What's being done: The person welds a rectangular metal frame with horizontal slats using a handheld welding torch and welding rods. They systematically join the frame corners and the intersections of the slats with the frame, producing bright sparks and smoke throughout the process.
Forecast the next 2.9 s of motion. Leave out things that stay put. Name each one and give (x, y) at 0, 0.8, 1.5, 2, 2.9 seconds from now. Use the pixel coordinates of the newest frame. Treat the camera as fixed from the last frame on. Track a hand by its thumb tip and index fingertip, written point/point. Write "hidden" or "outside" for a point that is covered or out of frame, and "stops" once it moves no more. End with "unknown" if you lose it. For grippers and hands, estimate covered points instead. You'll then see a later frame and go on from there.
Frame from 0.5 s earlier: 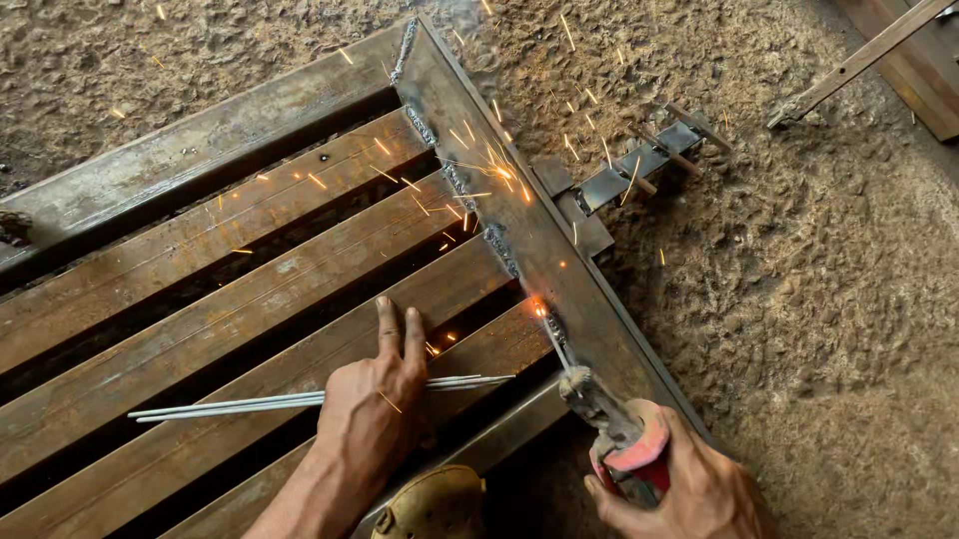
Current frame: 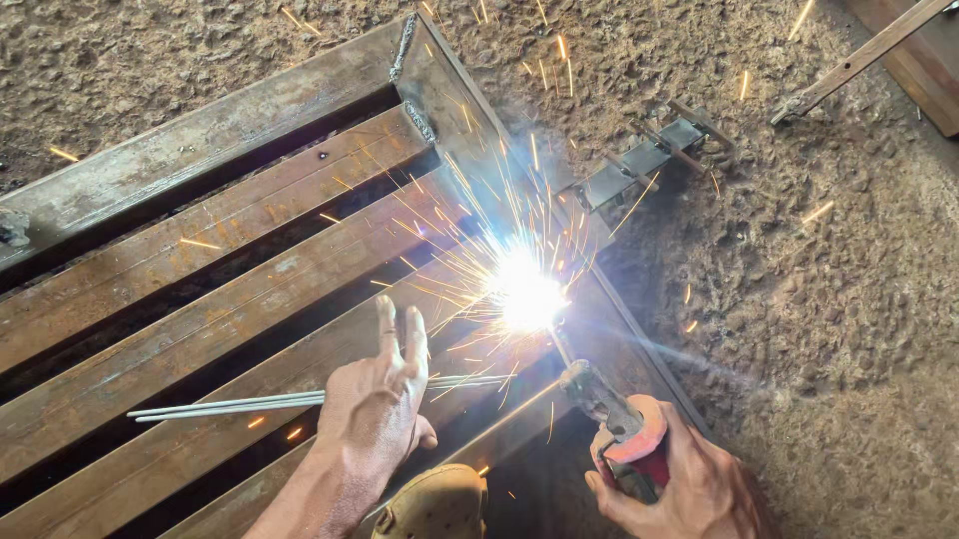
red welding electrode holder with rod: (625, 427) (619, 420) (629, 420) (779, 420) (749, 279)
bunch of grey welding rods: (312, 398) (313, 398) (307, 400) (309, 390) (327, 458)
left hand: (427, 448)/(401, 305) (431, 451)/(405, 308) (426, 449)/(404, 308) (415, 451)/(404, 310) (387, 433)/(402, 383)
right hand: (595, 477)/(634, 394) (587, 470)/(627, 387) (595, 465)/(639, 388) (772, 433)/(754, 400) (776, 275)/(716, 261)

